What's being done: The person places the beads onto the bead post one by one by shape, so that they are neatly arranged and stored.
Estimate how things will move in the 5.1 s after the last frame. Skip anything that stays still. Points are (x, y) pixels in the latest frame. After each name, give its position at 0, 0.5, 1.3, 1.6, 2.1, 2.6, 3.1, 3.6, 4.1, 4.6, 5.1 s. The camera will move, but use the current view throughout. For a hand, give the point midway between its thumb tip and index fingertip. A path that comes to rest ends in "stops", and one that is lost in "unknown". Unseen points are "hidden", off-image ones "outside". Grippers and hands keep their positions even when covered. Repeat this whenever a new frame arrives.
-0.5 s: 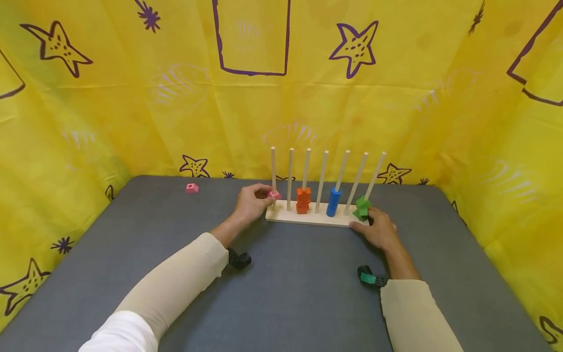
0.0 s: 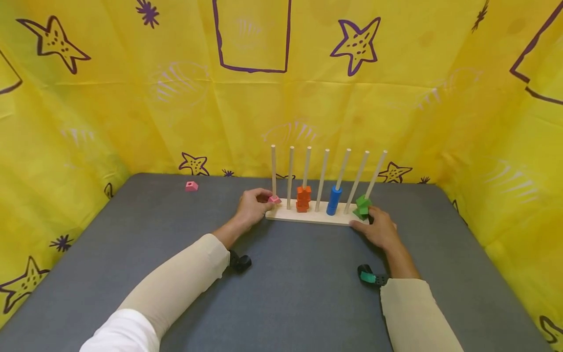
pink triangular bead: (191, 186) (191, 186) (191, 186) (191, 186) (191, 186) (191, 186) (191, 186) (193, 189) (199, 178) (224, 153) (257, 137)
left hand: (271, 201) (268, 203) (231, 184) (218, 182) (205, 180) (188, 178) (179, 183) (186, 188) (196, 177) (221, 154) (256, 138)

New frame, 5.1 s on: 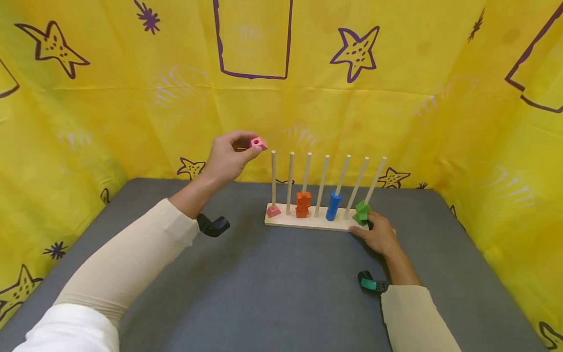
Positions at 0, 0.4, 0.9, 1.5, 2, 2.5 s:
pink triangular bead: (259, 143) (272, 145) (274, 148) (273, 164) (274, 181) (274, 193)
left hand: (256, 143) (269, 144) (271, 148) (271, 160) (272, 179) (271, 192)

